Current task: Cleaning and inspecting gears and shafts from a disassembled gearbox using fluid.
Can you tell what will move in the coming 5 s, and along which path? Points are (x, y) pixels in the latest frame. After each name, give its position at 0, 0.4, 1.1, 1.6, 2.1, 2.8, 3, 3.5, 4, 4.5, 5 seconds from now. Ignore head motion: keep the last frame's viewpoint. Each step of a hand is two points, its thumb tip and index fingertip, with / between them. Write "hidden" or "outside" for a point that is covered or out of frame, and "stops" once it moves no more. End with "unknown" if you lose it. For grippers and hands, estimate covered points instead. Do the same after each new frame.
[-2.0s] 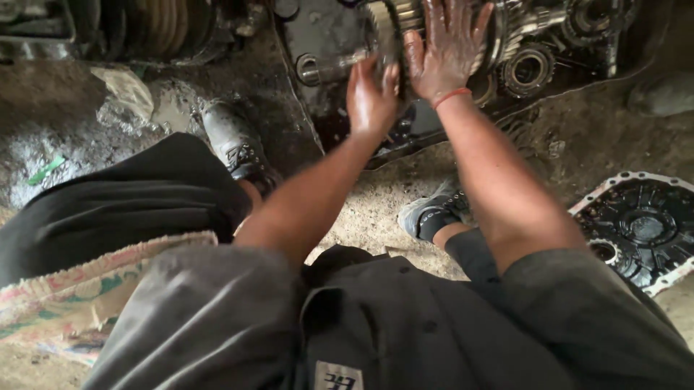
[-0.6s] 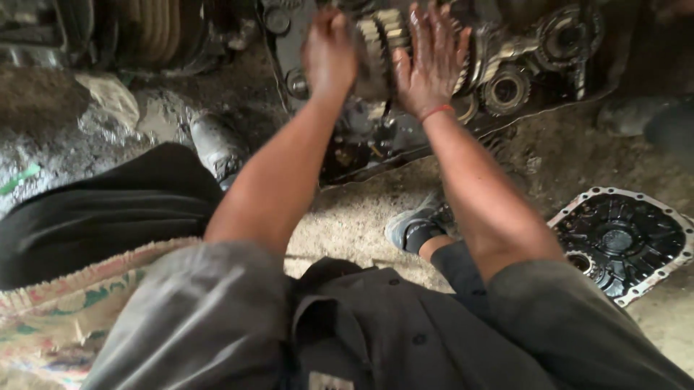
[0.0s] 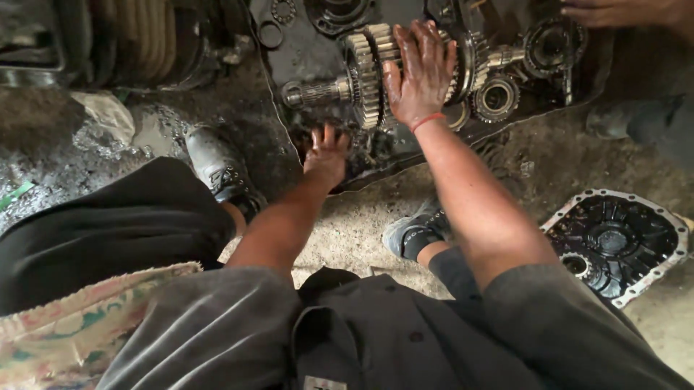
steel gear shaft assembly: (403, 74) (426, 64) (482, 65) (472, 55) (474, 64) stops
dark soaked rag: (323, 135) (361, 81) (321, 39) (322, 24) outside outside outside outside outside outside outside
left hand: (337, 157)/(346, 130) (365, 99)/(354, 59) (332, 83)/(337, 48) (326, 50)/outside outside outside outside outside outside outside outside
right hand: (389, 61)/(400, 27) (391, 57)/(407, 19) (396, 34)/outside (381, 28)/outside outside outside outside outside outside outside outside

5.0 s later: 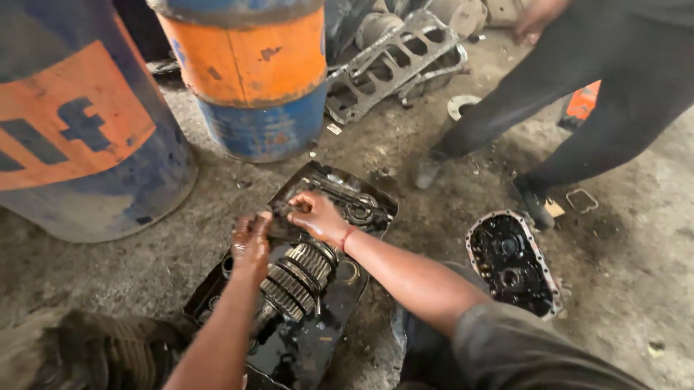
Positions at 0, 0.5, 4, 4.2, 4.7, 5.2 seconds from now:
dark soaked rag: (280, 219) (288, 213) (336, 317) (322, 277) (293, 275) (308, 260)
left hand: (269, 216)/(263, 217) (268, 232)/(265, 227) (271, 286)/(256, 273) (279, 289)/(263, 275) (319, 303)/(281, 275) (323, 300)/(280, 268)
right hand: (289, 218)/(291, 205) (302, 192)/(304, 191) (340, 321)/(334, 312) (323, 277)/(317, 263) (297, 282)/(287, 270) (299, 277)/(292, 272)

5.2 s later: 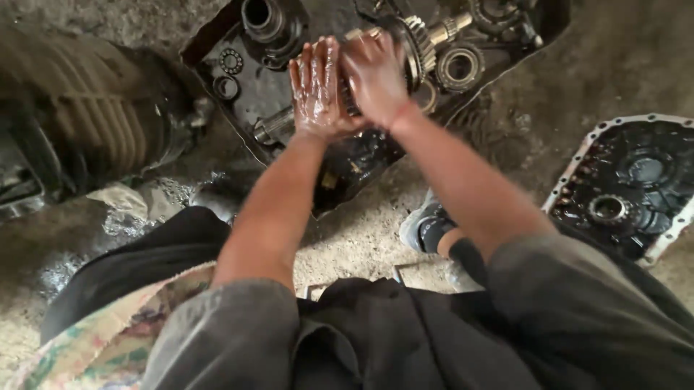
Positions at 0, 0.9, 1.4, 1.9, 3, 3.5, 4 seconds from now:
steel gear shaft assembly: (363, 74) (365, 82) (365, 83) (363, 89) (369, 84) (377, 79) (378, 80)
dark soaked rag: (374, 43) (389, 126) (399, 57) hidden (445, 51) (454, 41) (450, 57)
left hand: (374, 120)/(328, 38) (354, 74)/(335, 57) (354, 76)/(335, 58) (358, 77)/(333, 55) stops
right hand: (351, 67)/(342, 52) (379, 149)/(377, 132) (403, 71)/(405, 48) unknown

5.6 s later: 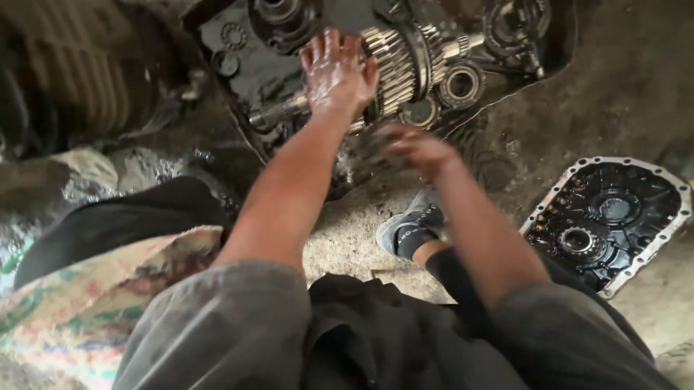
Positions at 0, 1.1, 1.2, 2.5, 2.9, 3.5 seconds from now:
dark soaked rag: (374, 144) (411, 104) (406, 115) (373, 149) (419, 58) hidden
left hand: (371, 63)/(350, 39) (355, 63)/(347, 36) (353, 66)/(346, 38) (357, 71)/(343, 33) stops
right hand: (387, 145)/(371, 132) (415, 100)/(407, 89) (407, 110)/(406, 99) (373, 155)/(365, 135) (445, 39)/(436, 32) unknown

